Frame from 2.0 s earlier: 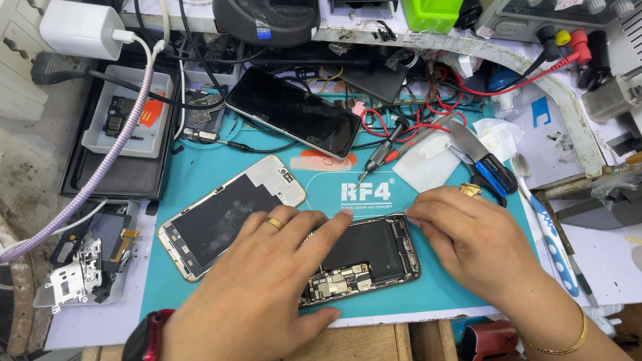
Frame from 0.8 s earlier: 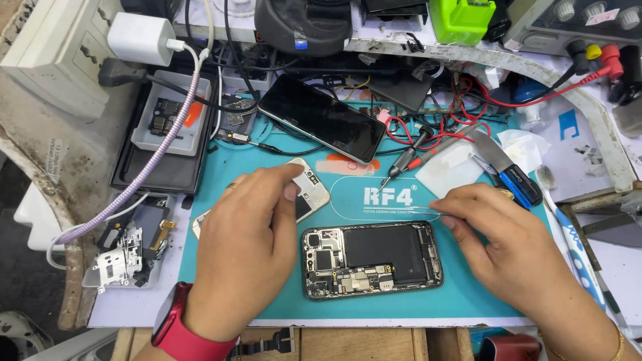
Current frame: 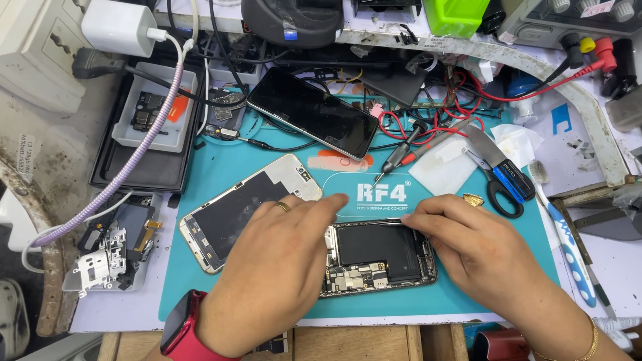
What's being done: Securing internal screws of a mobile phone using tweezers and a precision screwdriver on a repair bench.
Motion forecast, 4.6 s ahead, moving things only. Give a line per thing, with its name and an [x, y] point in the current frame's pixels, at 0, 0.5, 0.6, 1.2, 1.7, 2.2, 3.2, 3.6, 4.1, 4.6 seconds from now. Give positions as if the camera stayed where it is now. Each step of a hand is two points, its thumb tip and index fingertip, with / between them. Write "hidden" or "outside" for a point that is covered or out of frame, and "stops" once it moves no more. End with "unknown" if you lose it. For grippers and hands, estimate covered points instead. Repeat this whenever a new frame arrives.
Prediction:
curved metal tweezers: [414, 224] [413, 224] [414, 223] [432, 213] [421, 217] [430, 216] [412, 204] [414, 209] stops
left hand: [311, 238]/[341, 201] [309, 228]/[334, 197] [314, 234]/[339, 201] [374, 321]/[386, 251] [365, 303]/[370, 237] [365, 303]/[377, 244] [365, 302]/[375, 229] [365, 304]/[375, 223] stops
right hand: [432, 227]/[409, 221] [433, 228]/[408, 220] [433, 228]/[410, 220] [436, 222]/[424, 203] [407, 255]/[405, 215] [406, 254]/[408, 214] [395, 266]/[402, 196] [394, 266]/[404, 196] [393, 266]/[400, 199] [394, 265]/[399, 200]

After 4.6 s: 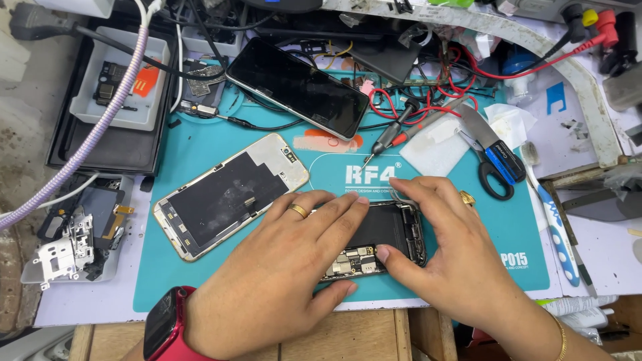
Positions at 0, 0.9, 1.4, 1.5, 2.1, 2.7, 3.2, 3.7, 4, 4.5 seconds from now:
curved metal tweezers: [400, 195] [444, 179] [421, 198] [414, 204] [406, 203] [403, 204] [400, 203] [400, 203] [400, 204] [411, 202]
left hand: [354, 291]/[365, 206] [326, 223]/[339, 195] [318, 227]/[339, 192] [315, 226]/[338, 193] [323, 236]/[351, 205] [328, 235]/[352, 205] [324, 234]/[348, 200] [325, 233]/[348, 198] [326, 232]/[347, 200] [286, 207]/[310, 174]
right hand: [384, 251]/[390, 183] [450, 188]/[443, 172] [425, 204]/[412, 192] [422, 206]/[408, 195] [427, 204]/[405, 204] [424, 206]/[402, 205] [423, 208]/[398, 206] [425, 208]/[397, 205] [425, 210]/[398, 207] [425, 209]/[412, 200]

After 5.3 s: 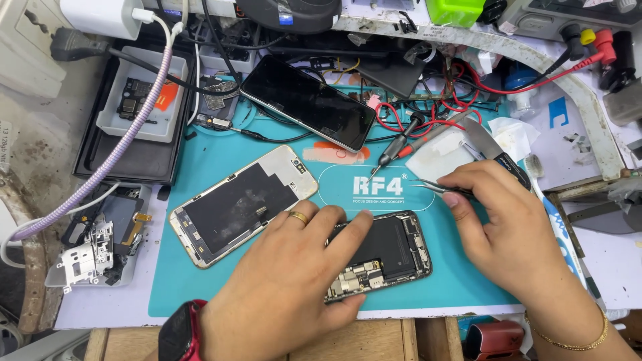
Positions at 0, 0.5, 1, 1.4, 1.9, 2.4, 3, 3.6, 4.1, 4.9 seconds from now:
curved metal tweezers: [447, 191] [445, 202] [441, 208] [438, 209] [440, 208] [429, 207] [428, 206] [430, 205] [435, 206] [442, 204]
left hand: [363, 299]/[367, 216] [365, 309]/[365, 218] [366, 307]/[356, 225] [367, 308]/[357, 225] [367, 308]/[357, 224] [364, 304]/[353, 225] [360, 302]/[354, 223] stops
right hand: [450, 193]/[443, 184] [443, 206]/[437, 198] [438, 211]/[434, 209] [436, 212]/[432, 213] [439, 212]/[436, 210] [446, 215]/[433, 212] [449, 214]/[432, 211] [450, 214]/[433, 210] [457, 220]/[433, 216] [448, 213]/[422, 214]

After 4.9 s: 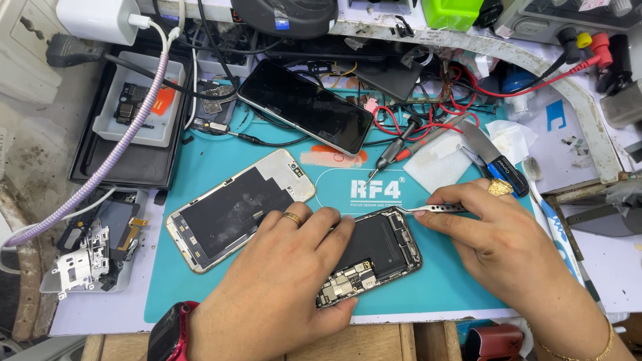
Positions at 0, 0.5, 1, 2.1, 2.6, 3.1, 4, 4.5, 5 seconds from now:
curved metal tweezers: [439, 209] [442, 208] [453, 202] [427, 212] [425, 211] [420, 212] [417, 216] [430, 215] [426, 215]
right hand: [445, 217]/[419, 218] [449, 215]/[420, 218] [467, 211]/[431, 210] [451, 225]/[423, 217] [449, 225]/[422, 218] [444, 224]/[420, 216] [437, 223]/[415, 216] [442, 223]/[433, 218] [437, 225]/[427, 215]

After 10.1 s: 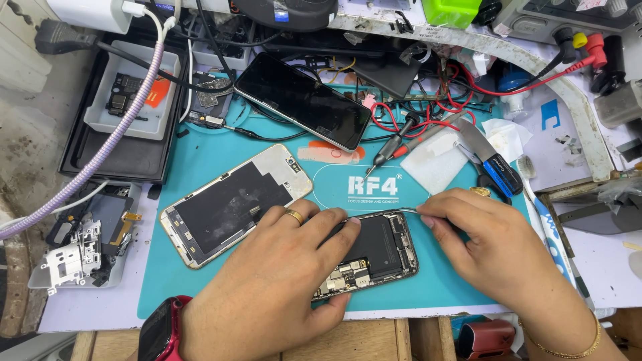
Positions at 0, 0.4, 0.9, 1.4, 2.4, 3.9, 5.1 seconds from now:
curved metal tweezers: [419, 212] [420, 215] [393, 272] [413, 228] [417, 209] [412, 215] [412, 216]
left hand: [352, 297]/[357, 222] [359, 301]/[359, 221] [376, 279]/[396, 258] [366, 268]/[391, 257] [362, 312]/[367, 229] [352, 301]/[365, 240] [331, 306]/[326, 229]
right hand: [426, 221]/[422, 215] [429, 225]/[422, 222] [411, 282]/[400, 272] [428, 234]/[421, 226] [430, 218]/[423, 218] [427, 224]/[415, 220] [425, 225]/[416, 219]

